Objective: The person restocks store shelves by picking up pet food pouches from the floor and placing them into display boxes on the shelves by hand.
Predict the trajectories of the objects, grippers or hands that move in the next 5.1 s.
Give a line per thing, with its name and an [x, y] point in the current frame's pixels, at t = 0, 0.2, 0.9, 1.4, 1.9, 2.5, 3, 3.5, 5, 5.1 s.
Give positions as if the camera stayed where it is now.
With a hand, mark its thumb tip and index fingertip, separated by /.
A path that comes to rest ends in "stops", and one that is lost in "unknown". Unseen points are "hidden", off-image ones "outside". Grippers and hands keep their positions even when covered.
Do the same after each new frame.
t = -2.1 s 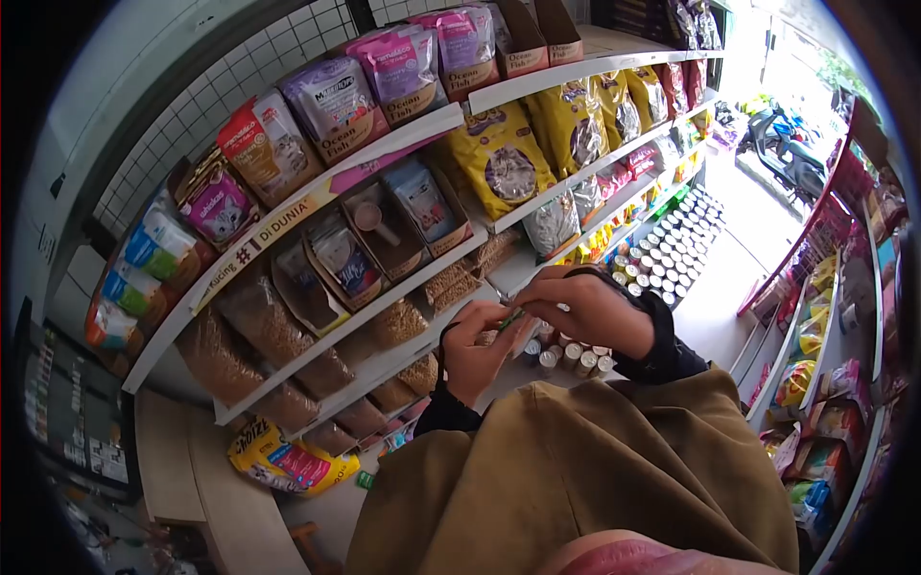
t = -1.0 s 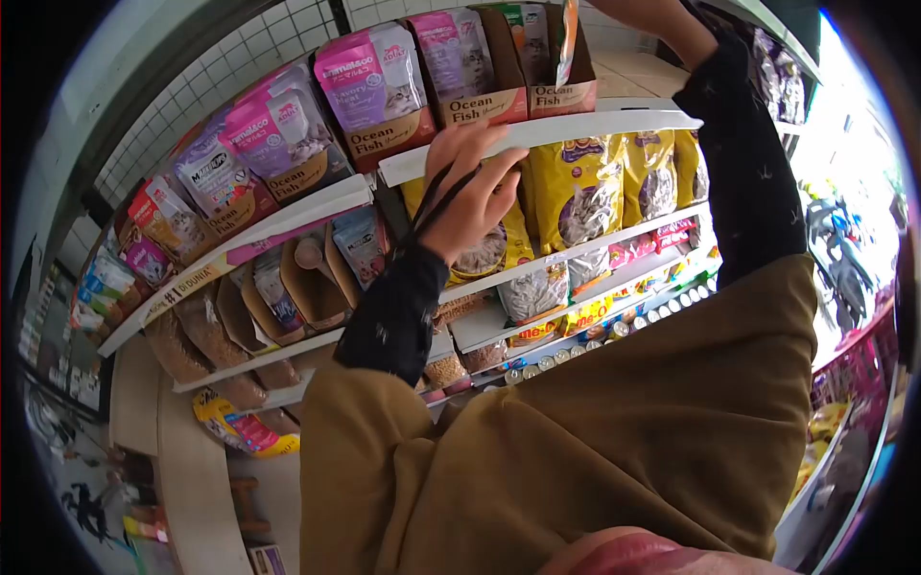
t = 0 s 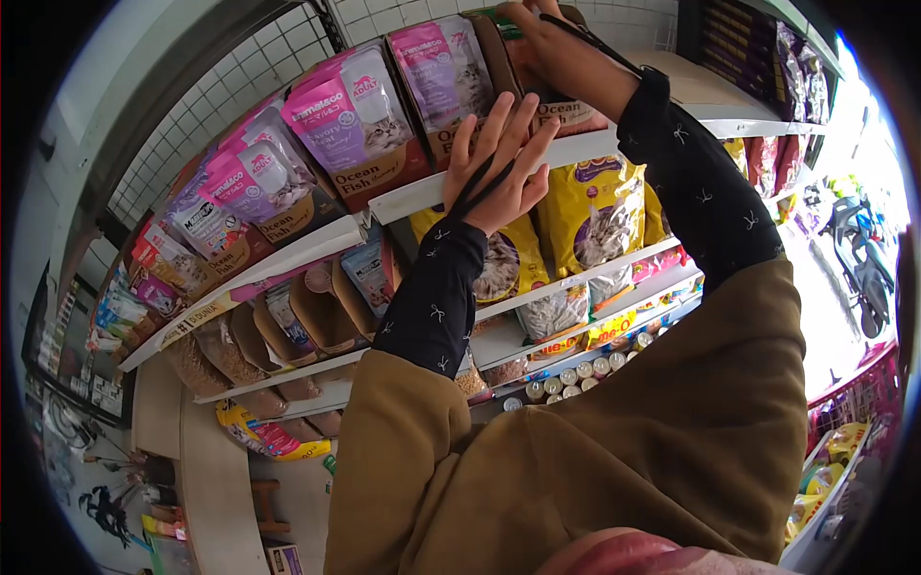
green and orange cat food pouch: [514, 39] [526, 34] [522, 37] [523, 41] [534, 57] [534, 57] hidden hidden hidden hidden
left hand: [539, 165]/[554, 123] [540, 165]/[555, 122] [542, 171]/[551, 130] [542, 170]/[555, 127] [543, 175]/[555, 129] [527, 250]/[538, 212] [318, 499]/[298, 485] [291, 567]/[281, 561] [271, 552]/[273, 550] [277, 555]/[279, 554]
right hand: [520, 45]/[506, 27] [530, 69]/[529, 67] [524, 82]/[518, 83] [542, 73]/[525, 70] [750, 139]/[736, 95] unknown

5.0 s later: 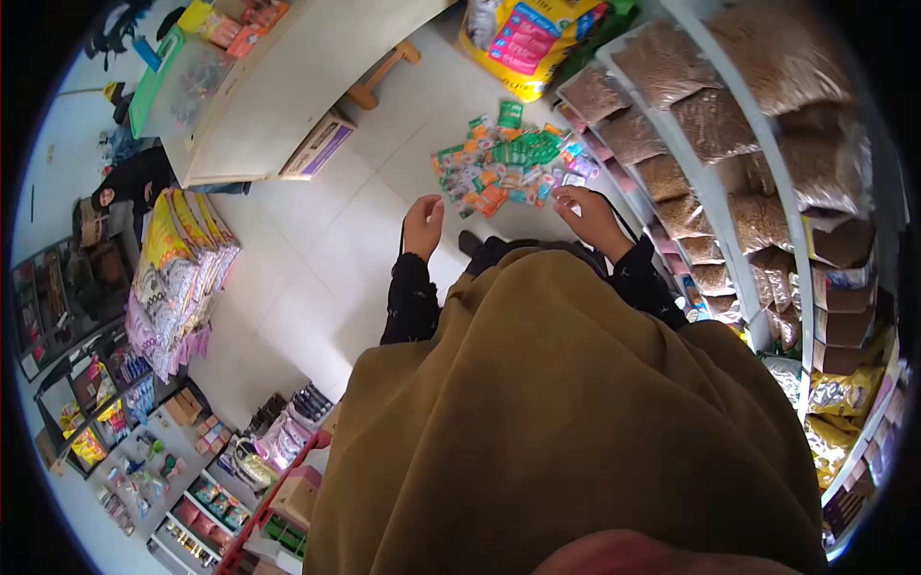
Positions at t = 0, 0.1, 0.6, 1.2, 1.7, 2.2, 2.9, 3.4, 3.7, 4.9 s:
green and orange cat food pouch: hidden hidden hidden [472, 143] [471, 147] [484, 179] [549, 93] [598, 103] [647, 207] [735, 525]
left hand: [440, 205]/[440, 200] [432, 207]/[431, 202] [463, 214]/[464, 214] [486, 213]/[487, 214] [493, 193]/[496, 195] [484, 197]/[485, 197] [530, 100]/[533, 104] [553, 78]/[556, 86] [599, 139]/[598, 146] [742, 478]/[741, 476]
right hand: [557, 210]/[556, 196] [535, 215]/[534, 202] [510, 214]/[508, 207] [515, 180]/[516, 177] [489, 168]/[485, 157] [504, 197]/[504, 188] [565, 129]/[562, 127] [620, 138]/[603, 147] [662, 239]/[642, 235] [718, 509]/[717, 500]

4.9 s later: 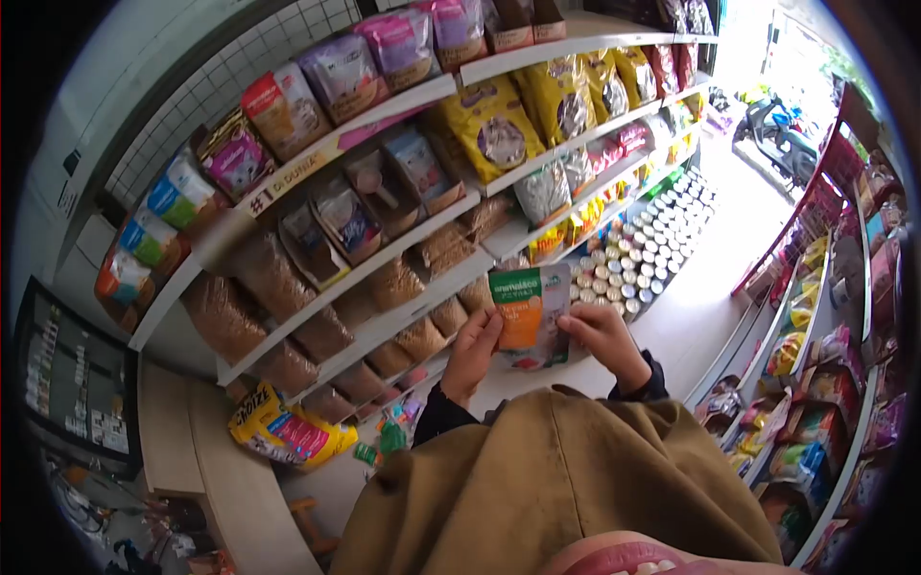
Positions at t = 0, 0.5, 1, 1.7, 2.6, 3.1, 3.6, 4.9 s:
green and orange cat food pouch: [530, 315] [534, 185] [520, 150] [599, 55] outside outside outside [555, 2]
left hand: [496, 317]/[511, 308] [510, 217]/[515, 201] [503, 190]/[505, 173] [575, 116]/[561, 96] [541, 47]/[543, 24] [540, 46]/[542, 26] [540, 46]/[543, 27] [543, 48]/[546, 32]
right hand: [562, 323]/[555, 328] [565, 203]/[559, 209] [550, 149]/[549, 118] [598, 66]/[584, 30] outside [525, 11]/outside [525, 20]/[518, 15] [572, 21]/[573, 6]

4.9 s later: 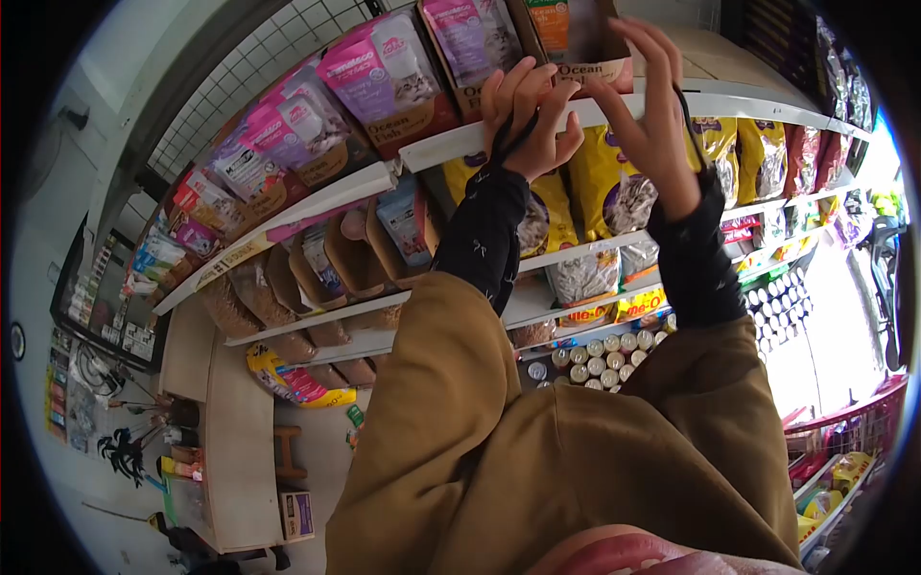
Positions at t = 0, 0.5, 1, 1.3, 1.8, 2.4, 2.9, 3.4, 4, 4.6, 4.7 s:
left hand: [566, 113]/[569, 84] [499, 332]/[503, 318] [343, 455]/[343, 445] [308, 477]/[307, 472] [285, 467]/[281, 461] [271, 482]/[271, 479] [303, 480]/[306, 480] [355, 477]/[357, 477] [377, 457]/[378, 456] stops
right hand: [604, 75]/[610, 39] [557, 355]/[555, 347] [396, 450]/[397, 449] [349, 452]/[348, 449] [295, 422]/[293, 417] [273, 446]/[272, 442] [313, 464]/[314, 458] [358, 446]/[361, 441] [362, 434]/[361, 426] [379, 441]/[377, 436] [377, 443]/[375, 437]

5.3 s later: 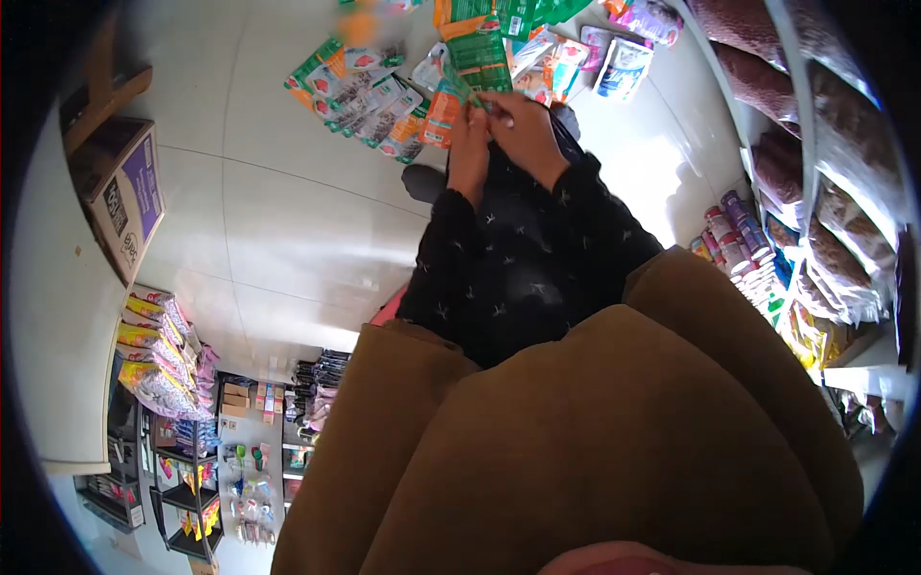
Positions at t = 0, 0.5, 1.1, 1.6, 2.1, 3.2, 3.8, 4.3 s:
green and orange cat food pouch: [468, 91] [733, 380] hidden hidden outside outside outside [786, 574]
left hand: [479, 110]/[484, 101] [664, 479]/[681, 379] unknown
right hand: [489, 119]/[487, 92] [789, 448]/[826, 380] unknown

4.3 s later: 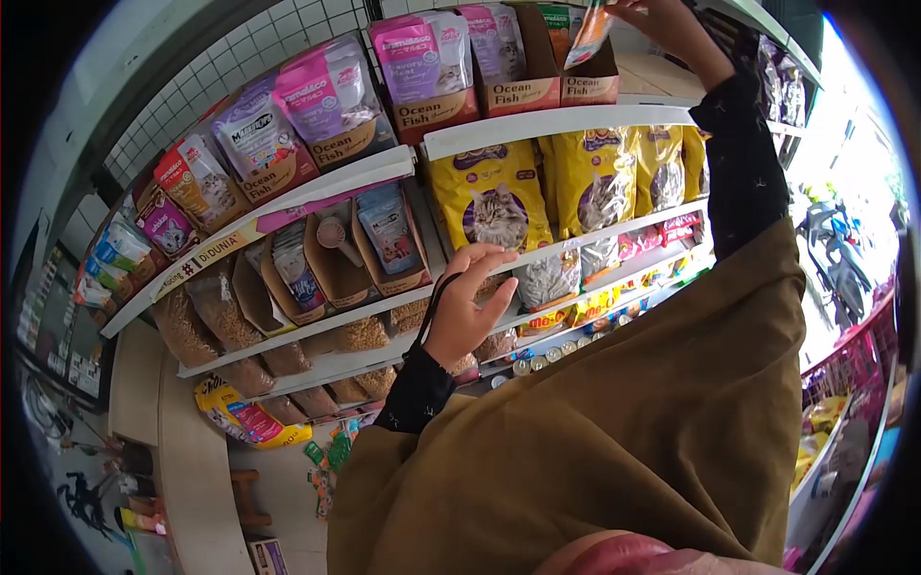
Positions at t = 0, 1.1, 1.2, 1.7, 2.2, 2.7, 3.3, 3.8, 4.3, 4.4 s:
green and orange cat food pouch: [590, 33] [563, 43] [561, 41] [567, 40] [567, 52] hidden hidden hidden hidden hidden
left hand: [510, 284]/[511, 258] [529, 288]/[526, 270] [527, 289]/[525, 271] [523, 296]/[521, 278] [473, 342]/[473, 333] [343, 479]/[342, 470] [276, 533]/[272, 528] [272, 512]/[272, 509] [320, 486]/[320, 484] [334, 486]/[334, 485]
right hand: [610, 6]/outside [561, 64]/[546, 27] [561, 63]/[546, 26] [575, 46]/[570, 34] [556, 238]/[549, 244] [366, 454]/[359, 446] [299, 505]/[289, 496] [282, 462]/[278, 457] [330, 471]/[331, 467] [342, 470]/[346, 467]

